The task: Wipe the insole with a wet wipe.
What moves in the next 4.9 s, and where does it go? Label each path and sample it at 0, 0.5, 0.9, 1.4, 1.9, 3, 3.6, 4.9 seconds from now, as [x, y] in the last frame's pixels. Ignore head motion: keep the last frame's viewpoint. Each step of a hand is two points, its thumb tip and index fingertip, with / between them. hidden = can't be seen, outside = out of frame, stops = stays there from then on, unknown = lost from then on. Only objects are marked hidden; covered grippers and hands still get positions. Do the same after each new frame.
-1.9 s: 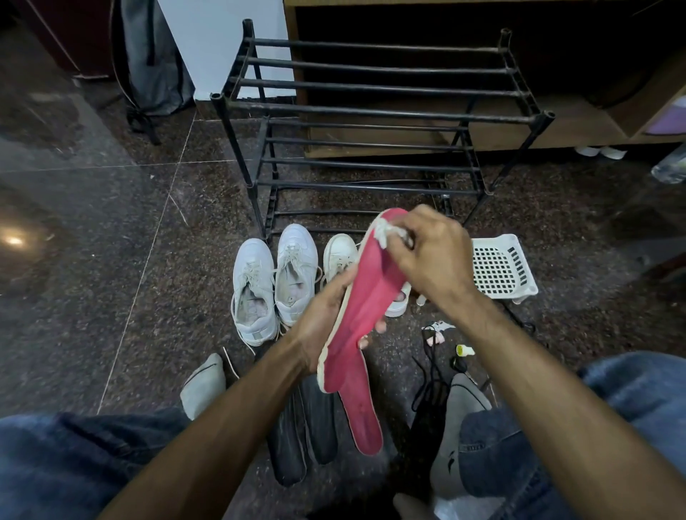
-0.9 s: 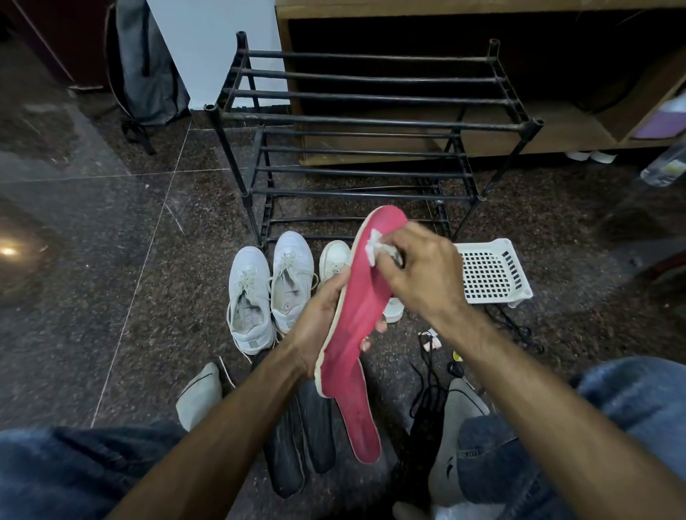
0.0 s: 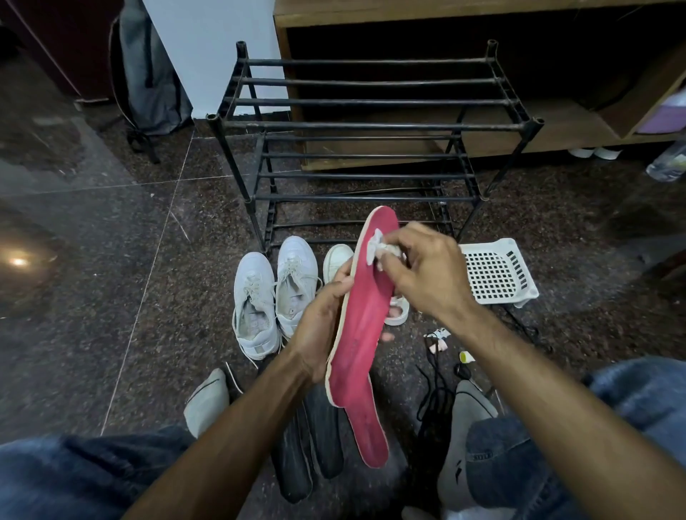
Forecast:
pink insole: [364, 307] [350, 324] [351, 328] [359, 331] [350, 319] [351, 316] [352, 316] [356, 330]
white wet wipe: [379, 249] [345, 294] [353, 290] [390, 243] [363, 286] [374, 258] [350, 265] [364, 291]
left hand: [361, 277]/[382, 270] [339, 262]/[383, 277] [346, 266]/[393, 288] [356, 268]/[393, 288] [346, 260]/[388, 279] [340, 249]/[381, 270] [345, 250]/[388, 263] [354, 262]/[396, 291]
right hand: [384, 245]/[380, 241] [340, 295]/[343, 287] [348, 284]/[348, 285] [390, 235]/[392, 240] [358, 282]/[363, 286] [373, 249]/[371, 250] [345, 272]/[343, 254] [355, 278]/[352, 283]

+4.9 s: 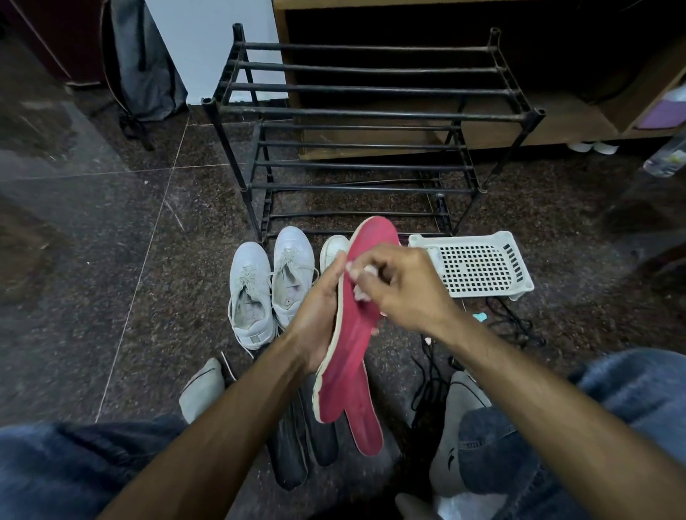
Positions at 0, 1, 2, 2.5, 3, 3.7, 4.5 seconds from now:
pink insole: [354, 319] [331, 297] [327, 288] [335, 299] [330, 290] [330, 265] [336, 249]
white wet wipe: [362, 281] [340, 305] [330, 299] [345, 284] [337, 289] [336, 298] [339, 298]
left hand: [352, 251]/[395, 280] [330, 246]/[362, 252] [316, 239]/[344, 241] [327, 250]/[361, 257] [315, 239]/[348, 243] [311, 227]/[350, 232] [323, 247]/[367, 255]
right hand: [353, 267]/[350, 272] [338, 303]/[332, 303] [322, 292]/[320, 293] [340, 277]/[339, 274] [334, 282]/[330, 278] [334, 290]/[327, 288] [332, 295]/[328, 294]

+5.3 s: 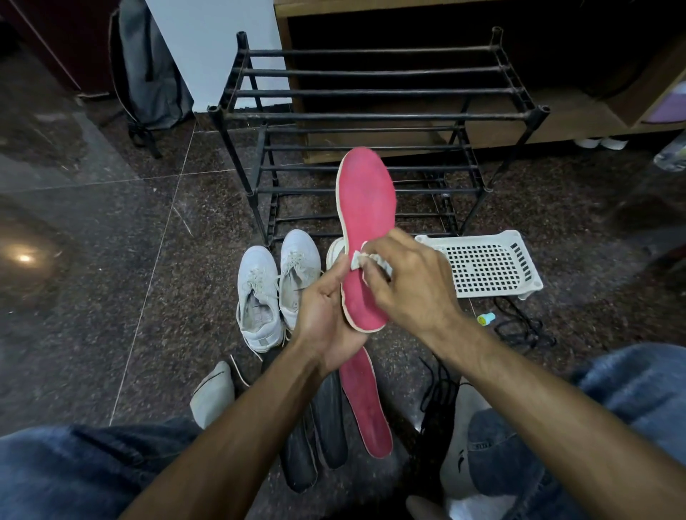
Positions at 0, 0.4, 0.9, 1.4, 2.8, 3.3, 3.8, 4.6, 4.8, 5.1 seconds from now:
pink insole: [366, 240] [365, 227] [331, 259] [353, 275] [342, 268] [341, 268] [340, 271] [381, 298] [354, 279] [376, 295]
white wet wipe: [367, 262] [358, 278] [336, 317] [358, 298] [348, 320] [353, 287] [334, 307] [393, 242] [354, 312] [382, 257]
left hand: [351, 260]/[384, 259] [341, 258]/[374, 255] [328, 243]/[368, 251] [353, 259]/[387, 267] [330, 257]/[370, 266] [333, 258]/[365, 255] [330, 256]/[367, 260] [374, 275]/[408, 289] [344, 261]/[384, 272] [366, 272]/[405, 283]
right hand: [363, 257]/[364, 255] [352, 274]/[349, 273] [340, 311]/[337, 309] [354, 291]/[351, 290] [341, 315]/[336, 319] [362, 270]/[363, 264] [338, 301]/[341, 300] [397, 241]/[390, 240] [358, 308]/[348, 310] [381, 253]/[375, 245]

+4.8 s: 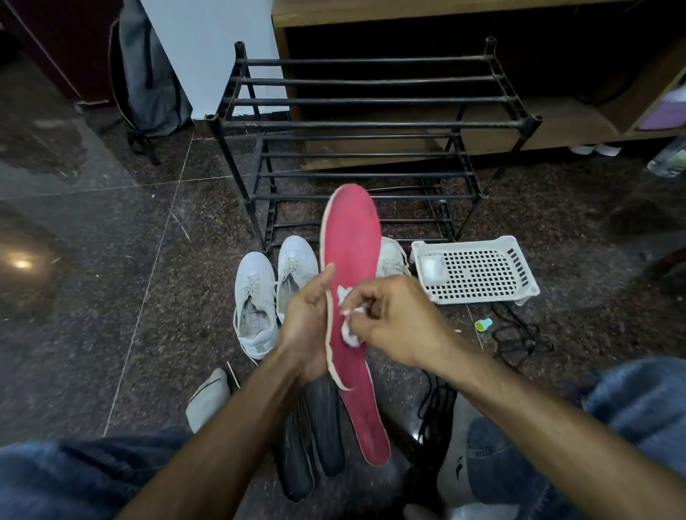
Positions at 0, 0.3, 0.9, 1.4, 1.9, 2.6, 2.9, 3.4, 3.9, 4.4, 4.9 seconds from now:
pink insole: [349, 286] [371, 302] [353, 324] [351, 335] [363, 347] [351, 336] [361, 340] [344, 317] [350, 313] [377, 340] [374, 347]
white wet wipe: [349, 318] [377, 263] [354, 276] [335, 286] [353, 267] [342, 302] [384, 247] [351, 299] [354, 273] [381, 253] [371, 254]
left hand: [339, 268]/[378, 279] [361, 279]/[400, 289] [332, 258]/[382, 269] [331, 267]/[378, 287] [347, 274]/[399, 289] [338, 266]/[389, 293] [340, 270]/[390, 284] [310, 251]/[367, 265] [312, 250]/[371, 262] [352, 265]/[401, 283] [357, 272]/[403, 290]
right hand: [353, 315]/[343, 317] [376, 260]/[370, 252] [349, 287]/[349, 269] [333, 285]/[330, 282] [358, 268]/[354, 268] [340, 303]/[340, 304] [379, 247]/[380, 249] [352, 299]/[347, 296] [354, 275]/[353, 273] [378, 252]/[380, 247] [371, 255]/[372, 255]

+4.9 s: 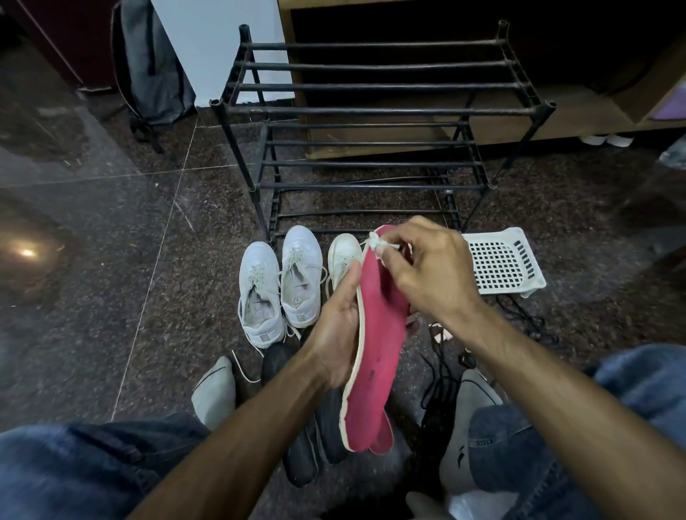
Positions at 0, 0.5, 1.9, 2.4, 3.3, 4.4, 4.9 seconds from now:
pink insole: [381, 337] [378, 342] [362, 328] [364, 326] [352, 308] [325, 308] [343, 281]
white wet wipe: [378, 243] [386, 241] [351, 290] [349, 291] [372, 257] [322, 334] [349, 278]
left hand: [364, 261]/[411, 280] [360, 269]/[413, 288] [351, 263]/[394, 284] [350, 261]/[393, 284] [320, 239]/[375, 247] [291, 239]/[356, 254] [336, 261]/[381, 268]
right hand: [379, 243]/[380, 244] [388, 239]/[386, 243] [357, 285]/[355, 286] [354, 291]/[352, 289] [381, 250]/[386, 250] [324, 333]/[318, 322] [344, 272]/[346, 267]

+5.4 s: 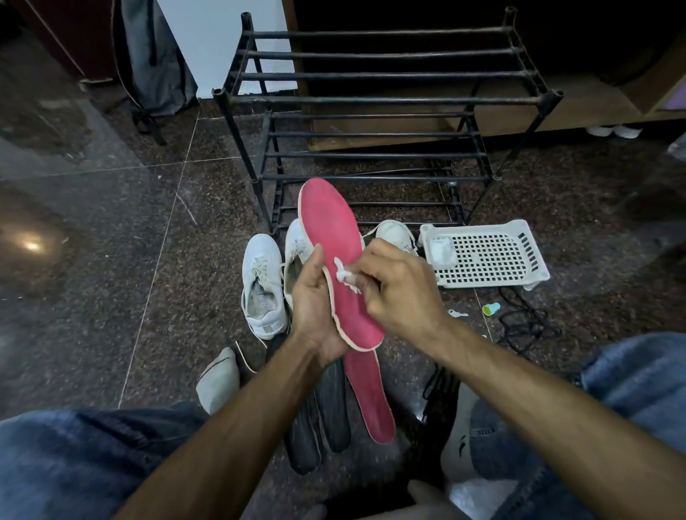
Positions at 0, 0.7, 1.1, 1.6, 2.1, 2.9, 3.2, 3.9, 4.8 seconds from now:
pink insole: [342, 265] [322, 260] [309, 257] [369, 364] [397, 361] stops
pink insole: [368, 386] [368, 386] [368, 386] [368, 383] [368, 381] [371, 383] [366, 345] [349, 284] [363, 319]
white wet wipe: [346, 276] [331, 317] [371, 308] [403, 299] [398, 293] [389, 329] [389, 315] [338, 293] [358, 240]
left hand: [327, 246]/[377, 252] [307, 239]/[359, 251] [298, 246]/[334, 240] [364, 360]/[372, 351] [380, 376]/[385, 371] [369, 393]/[370, 392] [361, 357]/[365, 350] [331, 246]/[368, 259] [337, 246]/[381, 253]
right hand: [351, 272]/[349, 273] [330, 312]/[324, 307] [367, 307]/[369, 306] [395, 285]/[401, 293] [390, 285]/[396, 291] [382, 324]/[385, 327] [382, 312]/[386, 316] [339, 296]/[334, 288] [356, 241]/[348, 228]

